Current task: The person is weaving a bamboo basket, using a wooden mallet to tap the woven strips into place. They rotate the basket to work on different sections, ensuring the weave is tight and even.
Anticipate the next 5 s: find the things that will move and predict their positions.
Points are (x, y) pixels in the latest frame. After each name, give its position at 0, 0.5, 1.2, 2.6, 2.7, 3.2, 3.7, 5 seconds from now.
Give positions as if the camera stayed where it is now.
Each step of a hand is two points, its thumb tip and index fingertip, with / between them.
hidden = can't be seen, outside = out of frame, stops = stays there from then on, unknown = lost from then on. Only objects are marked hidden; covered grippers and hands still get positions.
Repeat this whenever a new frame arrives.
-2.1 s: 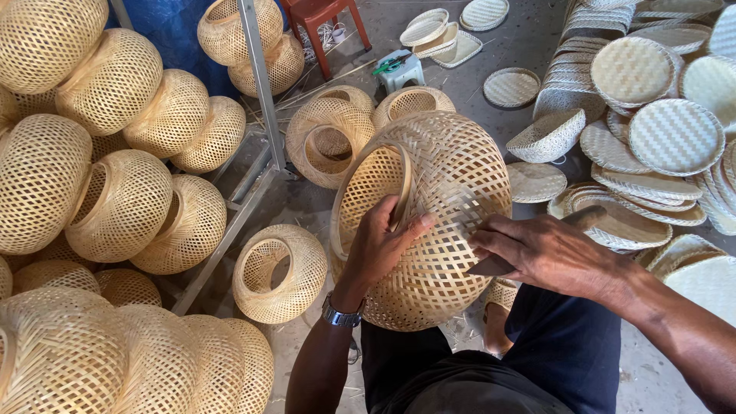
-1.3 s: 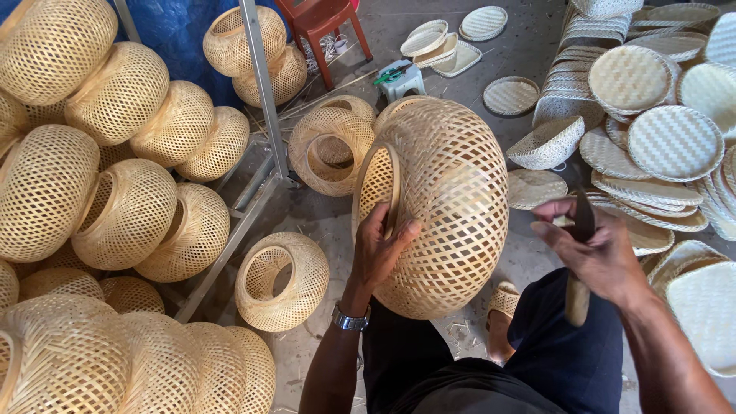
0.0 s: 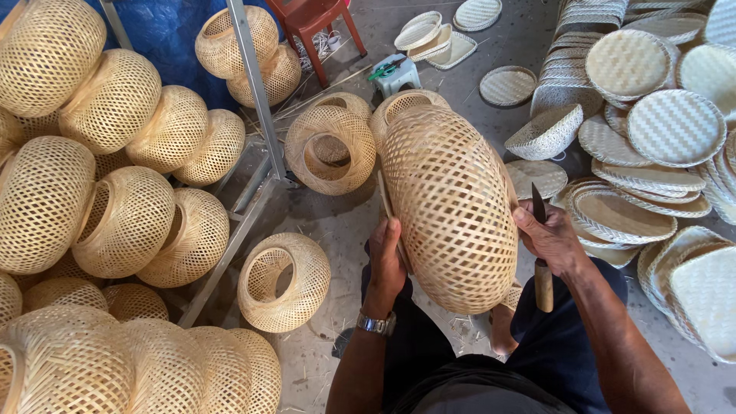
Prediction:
round woven bamboo basket: (449, 209) (431, 201) (421, 197) (417, 203) (418, 205) (422, 209) (423, 209) (406, 197)
knife with wooden handle: (541, 251) (533, 258) (515, 259) (523, 296) (527, 275) (512, 265) (538, 270) hidden
left hand: (391, 224)/(412, 217) (395, 227)/(397, 205) (398, 235)/(399, 222) (396, 244)/(387, 219) (396, 244)/(389, 221) (398, 246)/(399, 240) (388, 245)/(392, 223) (407, 230)/(401, 221)
right hand: (518, 210)/(513, 221) (490, 264)/(496, 240) (470, 267)/(477, 244) (479, 293)/(472, 267) (486, 278)/(492, 248) (467, 278)/(477, 247) (495, 261)/(498, 241) (516, 265)/(509, 236)

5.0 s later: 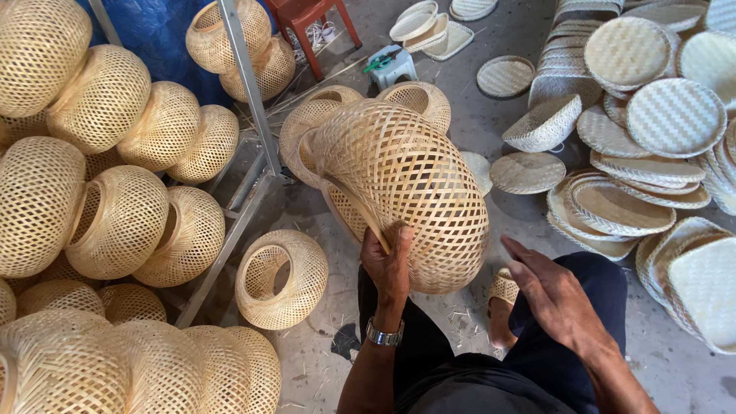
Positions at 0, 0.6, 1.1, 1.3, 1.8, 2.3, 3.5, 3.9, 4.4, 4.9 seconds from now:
round woven bamboo basket: (403, 198) (406, 198) (402, 203) (402, 206) (431, 211) (445, 213) (461, 233) stops
knife with wooden handle: hidden (525, 299) (525, 311) (533, 314) (554, 321) (552, 279) (518, 269) (536, 266) (559, 262) (549, 261)
left hand: (404, 231)/(398, 221) (423, 240)/(408, 227) (427, 242)/(413, 230) (419, 238)/(406, 228) (406, 235)/(402, 218) (407, 241)/(403, 210) (403, 240)/(413, 218) (408, 240)/(418, 219) stops
right hand: (515, 266)/(508, 236) (477, 279)/(495, 222) (476, 282)/(471, 241) (492, 275)/(493, 241) (528, 263)/(526, 239) (521, 237)/(534, 213) (485, 295)/(479, 255) (514, 256)/(508, 243) (507, 281)/(491, 250) (507, 253)/(512, 234)

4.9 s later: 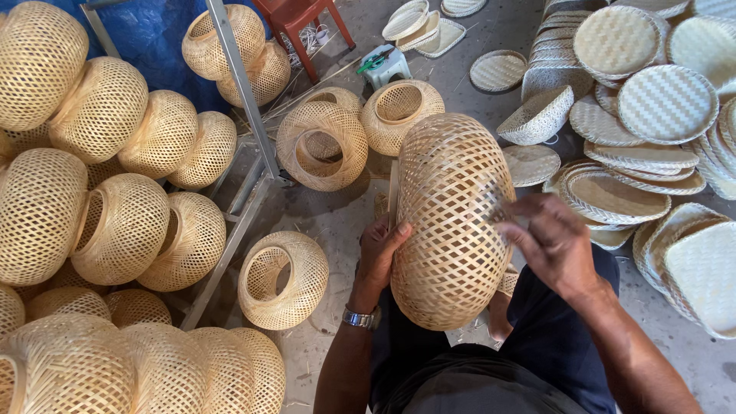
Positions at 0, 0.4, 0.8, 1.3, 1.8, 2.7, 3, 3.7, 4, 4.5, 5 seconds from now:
round woven bamboo basket: (452, 221) (443, 209) (454, 183) (458, 181) (442, 173) (441, 177) (434, 177) (435, 176) (428, 177) (422, 170) (429, 178)
knife with wooden handle: (540, 244) (535, 245) (547, 236) (565, 248) (508, 302) (503, 307) (503, 302) (502, 305) (514, 295) (496, 308) (491, 308)
left hand: (403, 226)/(413, 214) (403, 226)/(405, 208) (359, 189)/(407, 179) (413, 178)/(422, 173) (400, 188)/(404, 176) (395, 197)/(399, 181) (401, 201)/(399, 183) (401, 204)/(395, 181) (401, 208)/(394, 185) (410, 215)/(397, 190) (402, 220)/(394, 193)
right hand: (497, 237)/(502, 218) (521, 193)/(503, 206) (523, 198)/(521, 215) (551, 201)/(543, 201) (486, 283)/(479, 228) (479, 286)/(468, 239) (482, 278)/(474, 227) (486, 280)/(475, 223) (499, 269)/(483, 225) (481, 287)/(465, 223) (473, 290)/(456, 228)

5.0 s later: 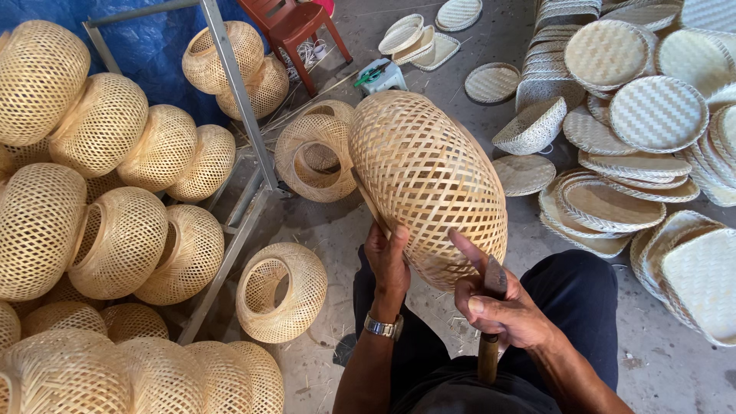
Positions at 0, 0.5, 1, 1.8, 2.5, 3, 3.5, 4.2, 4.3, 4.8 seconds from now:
round woven bamboo basket: (428, 190) (433, 197) (431, 196) (433, 205) (446, 202) (420, 197) (392, 194) (399, 203) (403, 204) (431, 218)
knife with wooden handle: (491, 320) (516, 313) (513, 306) (523, 253) (547, 257) (515, 264) (505, 297) (507, 271) (508, 267) (510, 245)
left hand: (401, 232)/(393, 204) (388, 228)/(392, 205) (397, 231)/(394, 206) (373, 240)/(385, 218) (388, 198)/(407, 190) (388, 201)/(398, 195) (400, 219)/(389, 204) (397, 226)/(396, 216) (388, 214)/(394, 226) (399, 210)/(410, 206)
right hand: (472, 302)/(455, 239) (501, 284)/(482, 243) (496, 278)/(480, 232) (496, 217)/(483, 209) (526, 209)/(517, 204) (485, 258)/(495, 220) (473, 262)/(485, 218) (493, 240)/(498, 211) (519, 224)/(527, 202) (477, 269)/(464, 234)

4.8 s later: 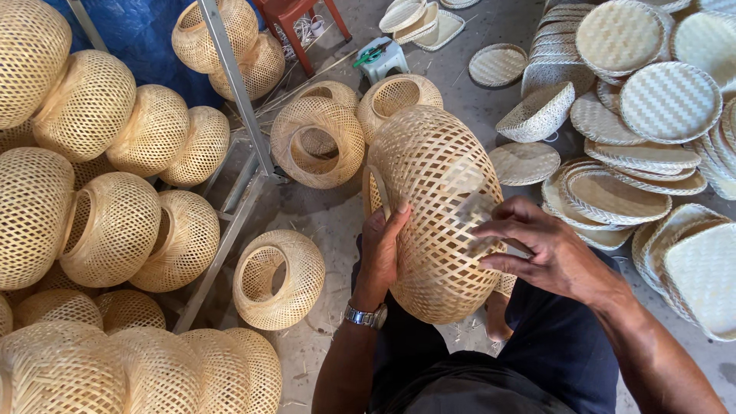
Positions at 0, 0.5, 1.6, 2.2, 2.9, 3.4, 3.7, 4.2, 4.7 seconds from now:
round woven bamboo basket: (436, 214) (435, 218) (427, 206) (439, 208) (465, 195) (464, 215) (437, 204) (429, 204) (428, 205)
knife with wooden handle: (520, 246) (500, 246) (498, 246) (554, 252) (539, 248) (559, 260) (546, 272) (524, 269) (525, 269)
left hand: (403, 205)/(414, 200) (400, 207)/(411, 204) (408, 224)/(412, 212) (398, 223)/(404, 235) (394, 199)/(410, 199) (403, 200)/(420, 198) (394, 203)/(403, 192) (400, 220)/(408, 204) (402, 220)/(406, 201)
right hand: (484, 271)/(472, 234) (473, 274)/(464, 239) (494, 262)/(473, 222) (508, 224)/(515, 193) (518, 215)/(514, 206) (527, 231)/(522, 218) (509, 260)/(510, 240) (480, 269)/(486, 243) (482, 269)/(487, 243)

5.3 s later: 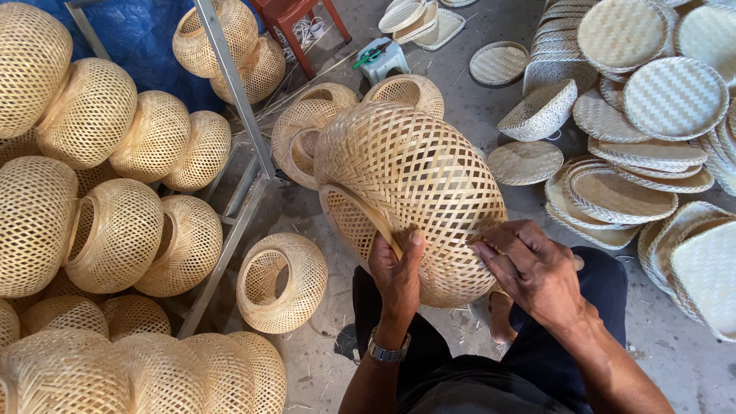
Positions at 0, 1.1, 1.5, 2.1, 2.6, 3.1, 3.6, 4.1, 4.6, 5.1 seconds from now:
round woven bamboo basket: (411, 205) (434, 214) (432, 214) (431, 215) (439, 219) (435, 216) (437, 214) (438, 214) (430, 213) (421, 212)
knife with wooden handle: (541, 263) (548, 261) (548, 263) (547, 266) (553, 262) (519, 268) (556, 262) (524, 271) (528, 271) (533, 270)
left hand: (416, 237)/(414, 229) (396, 228)/(396, 206) (403, 229)/(403, 208) (406, 230)/(405, 207) (393, 222)/(400, 204) (402, 228)/(404, 207) (388, 220)/(397, 204) (393, 221)/(400, 203) (412, 232)/(405, 210) (415, 235)/(409, 215)
right hand: (482, 254)/(483, 236) (514, 248)/(522, 231) (488, 262)/(493, 231) (491, 270)/(475, 250) (512, 250)/(510, 236) (478, 263)/(479, 249) (521, 246)/(520, 238) (487, 268)/(486, 248) (474, 263)/(477, 244) (487, 281)/(467, 254)

